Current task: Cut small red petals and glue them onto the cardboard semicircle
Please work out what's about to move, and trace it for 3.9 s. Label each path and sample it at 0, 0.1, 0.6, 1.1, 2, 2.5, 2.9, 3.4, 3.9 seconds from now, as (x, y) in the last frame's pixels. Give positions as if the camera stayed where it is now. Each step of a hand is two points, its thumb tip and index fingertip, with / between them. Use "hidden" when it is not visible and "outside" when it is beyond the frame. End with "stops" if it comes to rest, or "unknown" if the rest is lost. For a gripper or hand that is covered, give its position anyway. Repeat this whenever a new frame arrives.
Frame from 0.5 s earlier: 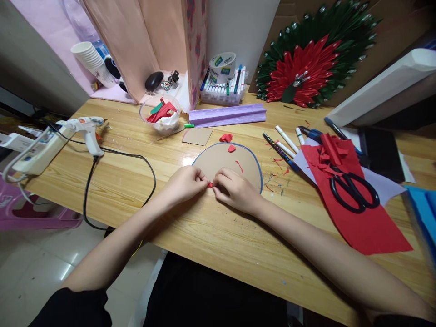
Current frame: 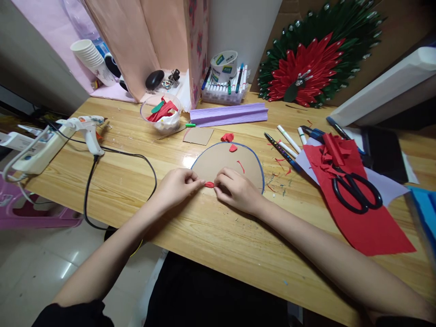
small red paper petal: (233, 148) (233, 148) (233, 148) (233, 148) (233, 148) (231, 146) (223, 146) (217, 152) (220, 156)
left hand: (206, 181)/(198, 186) (209, 184)/(200, 189) (202, 184)/(199, 187) (174, 166)/(172, 176) (206, 155)/(205, 147) (210, 159)/(209, 151) (217, 152)/(218, 142) (214, 147)/(213, 151) (219, 153)/(219, 147)
right hand: (218, 187)/(216, 189) (218, 187)/(216, 189) (218, 187)/(216, 190) (230, 174)/(226, 176) (221, 187)/(214, 187) (239, 155)/(232, 147) (221, 150)/(222, 153) (219, 154)/(220, 157) (218, 156)/(223, 159)

